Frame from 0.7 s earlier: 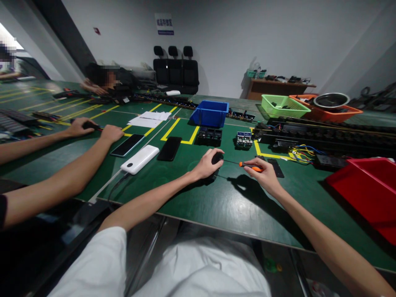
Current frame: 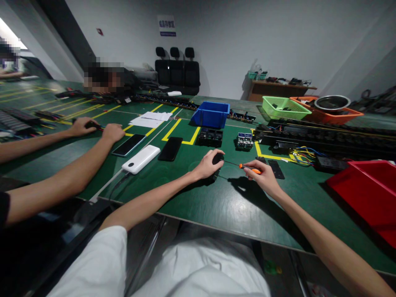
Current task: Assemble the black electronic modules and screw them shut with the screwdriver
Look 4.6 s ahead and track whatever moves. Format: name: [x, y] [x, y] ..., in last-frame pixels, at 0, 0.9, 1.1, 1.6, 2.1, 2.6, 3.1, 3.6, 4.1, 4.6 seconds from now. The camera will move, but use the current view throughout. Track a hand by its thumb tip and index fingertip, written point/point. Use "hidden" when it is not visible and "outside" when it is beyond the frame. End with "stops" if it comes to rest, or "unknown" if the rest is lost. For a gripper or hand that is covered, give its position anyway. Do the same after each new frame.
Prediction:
right hand: [244, 170]/[243, 168] [244, 171]/[243, 168] [244, 171]/[243, 168] [238, 177]/[236, 175] [239, 176]/[237, 173] [243, 169]/[240, 169] [242, 175]/[238, 172] [254, 160]/[245, 164] [245, 172]/[243, 168] [247, 168]/[245, 167]

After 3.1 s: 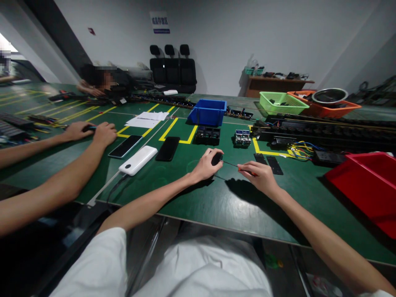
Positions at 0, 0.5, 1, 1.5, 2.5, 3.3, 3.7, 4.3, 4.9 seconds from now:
left hand: [221, 162]/[223, 155] [222, 162]/[223, 153] [220, 161]/[222, 153] [221, 161]/[223, 153] [213, 146]/[219, 152] [217, 150]/[216, 147] [219, 152]/[217, 148] stops
right hand: [240, 172]/[236, 170] [251, 157]/[243, 161] [242, 169]/[240, 165] [244, 166]/[243, 164] [240, 167]/[239, 164] [244, 165]/[244, 167] [243, 166]/[243, 168] [243, 166]/[242, 167] [242, 170]/[242, 169]

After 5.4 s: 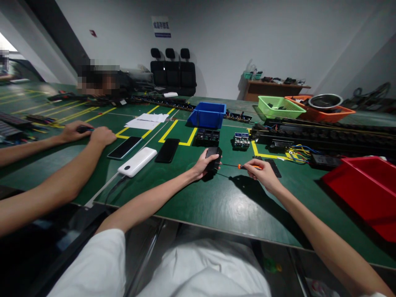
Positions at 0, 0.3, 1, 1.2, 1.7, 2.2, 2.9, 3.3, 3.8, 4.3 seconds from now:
right hand: [245, 166]/[246, 169] [247, 163]/[245, 165] stops

